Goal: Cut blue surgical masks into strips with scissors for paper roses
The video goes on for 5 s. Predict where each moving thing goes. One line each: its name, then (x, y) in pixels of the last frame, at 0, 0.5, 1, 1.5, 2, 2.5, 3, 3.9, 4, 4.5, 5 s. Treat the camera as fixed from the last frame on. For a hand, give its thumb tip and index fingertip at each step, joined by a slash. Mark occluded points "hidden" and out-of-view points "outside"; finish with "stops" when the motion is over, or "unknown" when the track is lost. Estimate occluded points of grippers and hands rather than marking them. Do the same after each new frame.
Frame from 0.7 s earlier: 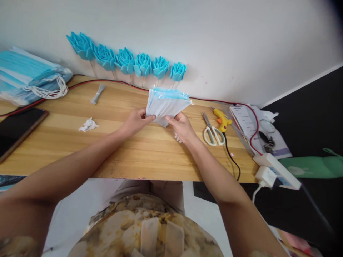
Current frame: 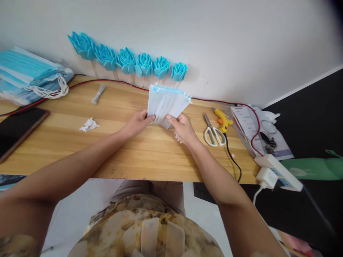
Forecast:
stack of light blue surgical masks without ear loops: (166, 104) (167, 106) (166, 106) (168, 105) (160, 118) (157, 108) (156, 114) (156, 116) (156, 115) (157, 117) (171, 100)
right hand: (166, 114)/(164, 114) (166, 115)/(165, 113) (166, 115)/(165, 112) (172, 112)/(170, 105) (175, 111)/(174, 108) (172, 112)/(174, 106) (170, 114)/(171, 110) (169, 117)/(170, 111) (169, 116)/(171, 110) (163, 120)/(167, 97) (173, 110)/(171, 107)

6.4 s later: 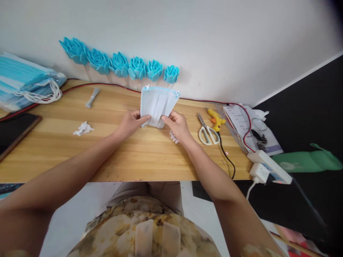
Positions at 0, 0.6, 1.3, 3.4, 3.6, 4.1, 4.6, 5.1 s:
stack of light blue surgical masks without ear loops: (158, 106) (159, 106) (160, 102) (163, 117) (160, 117) (153, 117) (152, 117) (154, 102)
right hand: (161, 116)/(159, 113) (160, 117)/(159, 117) (161, 117)/(159, 117) (171, 109)/(173, 95) (170, 111)/(171, 101) (164, 119)/(163, 115) (163, 118)/(162, 111) (167, 112)/(168, 108)

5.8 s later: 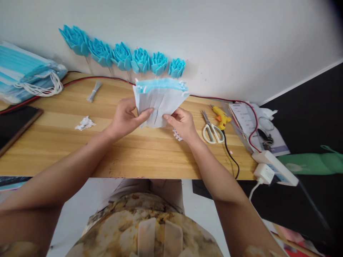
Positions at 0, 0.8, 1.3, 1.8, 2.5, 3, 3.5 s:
stack of light blue surgical masks without ear loops: (159, 102) (161, 102) (163, 103) (162, 103) (164, 107) (159, 110) (152, 111)
left hand: (153, 110)/(150, 108) (155, 115)/(153, 114) (156, 116)/(154, 116) unknown
right hand: (163, 116)/(161, 113) (162, 116)/(160, 111) (163, 115)/(161, 112) (164, 114)/(162, 111) (165, 112)/(166, 103) (173, 111)/(175, 109) (169, 114)/(170, 115)

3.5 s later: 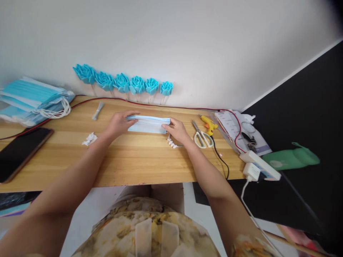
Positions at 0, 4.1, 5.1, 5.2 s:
stack of light blue surgical masks without ear loops: (149, 124) hidden (142, 117) (144, 121)

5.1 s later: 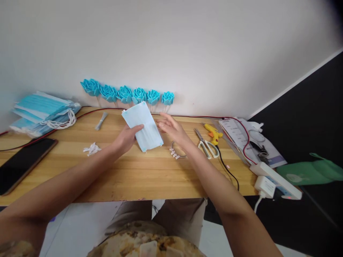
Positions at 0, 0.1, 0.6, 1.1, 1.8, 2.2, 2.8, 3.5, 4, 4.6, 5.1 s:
stack of light blue surgical masks without ear loops: (143, 126) (144, 130) (156, 125) (161, 116) (154, 120) (153, 121) (153, 122) (156, 119) (156, 120) (153, 130) (149, 134)
left hand: (145, 125)/(145, 120) (147, 128)/(147, 125) (140, 124)/(142, 116) (132, 119)/(141, 112) (147, 130)/(147, 127) (147, 132)/(147, 131) (148, 134)/(148, 134) (149, 134)/(148, 133) (148, 134)/(145, 136) (141, 130)/(139, 131) (141, 132)/(139, 131)
right hand: (157, 125)/(158, 114) (152, 130)/(153, 118) (166, 127)/(167, 129) (168, 122)/(166, 122) (157, 131)/(158, 126) (155, 134)/(155, 131) (154, 135)/(154, 133) (155, 133)/(155, 133) (155, 133)/(155, 132) (163, 128)/(164, 121) (161, 136)/(161, 133)

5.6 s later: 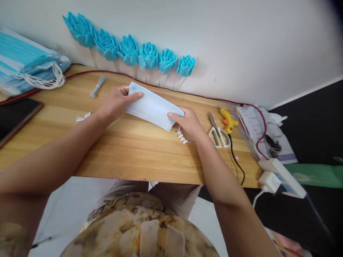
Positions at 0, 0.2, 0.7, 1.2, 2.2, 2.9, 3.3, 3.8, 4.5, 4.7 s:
stack of light blue surgical masks without ear loops: (153, 107) (152, 118) (167, 95) (165, 96) (164, 99) (163, 99) (166, 98) (162, 101) (163, 102) (161, 100)
left hand: (146, 95)/(143, 97) (150, 103)/(147, 104) (157, 110)/(162, 98) (155, 111)/(154, 109) unknown
right hand: (167, 114)/(169, 116) (162, 122)/(159, 110) (173, 103)/(168, 103) (164, 111)/(162, 110) (164, 113)/(162, 114) (163, 112)/(164, 118) (164, 112)/(169, 121) (164, 112)/(171, 122) (162, 113)/(163, 119) (163, 113)/(163, 117)

